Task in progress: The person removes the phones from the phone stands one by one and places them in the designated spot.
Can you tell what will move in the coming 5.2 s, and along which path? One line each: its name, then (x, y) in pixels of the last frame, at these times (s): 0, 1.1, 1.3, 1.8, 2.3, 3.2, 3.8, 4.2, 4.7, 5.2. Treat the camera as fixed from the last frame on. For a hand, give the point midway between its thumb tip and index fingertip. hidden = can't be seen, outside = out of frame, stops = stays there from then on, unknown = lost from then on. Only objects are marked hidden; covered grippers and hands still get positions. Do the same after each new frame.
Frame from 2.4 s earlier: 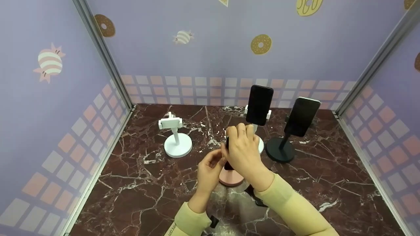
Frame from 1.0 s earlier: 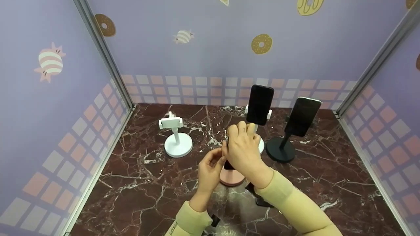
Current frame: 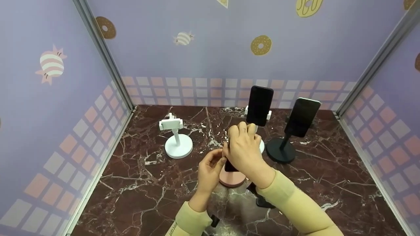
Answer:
phone with pale green edge: (235, 153) (236, 154) (236, 154) (236, 154) (237, 155) (237, 155) (235, 155) (235, 155) (237, 149) (241, 145)
right hand: (227, 138) (228, 138) (228, 138) (228, 138) (228, 138) (227, 138) (226, 138) (227, 137) (230, 133) (236, 127)

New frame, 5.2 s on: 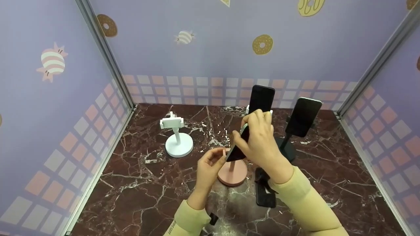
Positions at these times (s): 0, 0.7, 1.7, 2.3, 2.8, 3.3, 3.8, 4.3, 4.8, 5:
phone with pale green edge: (242, 144) (255, 139) (273, 151) (284, 167) (287, 177) (290, 183) (290, 185) (289, 186) (287, 188) (286, 188)
pink phone stand: (233, 166) (233, 164) (234, 164) (234, 164) (234, 164) (233, 163) (223, 148) (214, 137) (208, 134) (208, 134)
left hand: (223, 150) (223, 150) (226, 152) (230, 148) (231, 148) (230, 146) (219, 133) (209, 124) (205, 122) (205, 122)
right hand: (237, 126) (254, 121) (271, 133) (277, 148) (280, 155) (281, 163) (280, 166) (277, 165) (272, 169) (272, 168)

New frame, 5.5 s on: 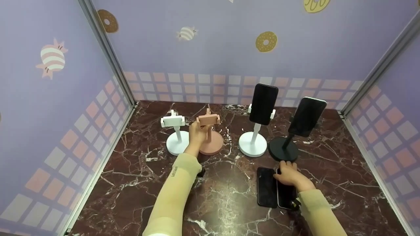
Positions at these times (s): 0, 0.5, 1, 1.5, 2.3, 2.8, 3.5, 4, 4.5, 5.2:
left hand: (206, 120) (204, 120) (206, 122) (205, 121) (205, 123) (206, 130) (235, 124) (247, 106) stops
right hand: (274, 168) (274, 170) (274, 170) (274, 170) (273, 170) (274, 163) (271, 133) (271, 115) (270, 109) (267, 109)

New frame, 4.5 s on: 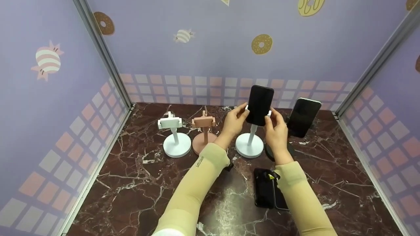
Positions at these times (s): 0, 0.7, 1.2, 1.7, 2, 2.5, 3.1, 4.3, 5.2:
tall white phone stand: (253, 132) (251, 133) (245, 140) (240, 152) (238, 158) stops
black phone: (260, 106) (257, 106) (254, 113) (248, 125) (246, 132) stops
left hand: (245, 104) (244, 107) (239, 114) (233, 127) (231, 134) stops
right hand: (266, 110) (264, 110) (260, 116) (255, 128) (253, 135) (254, 138) (254, 137) (240, 114) (230, 118)

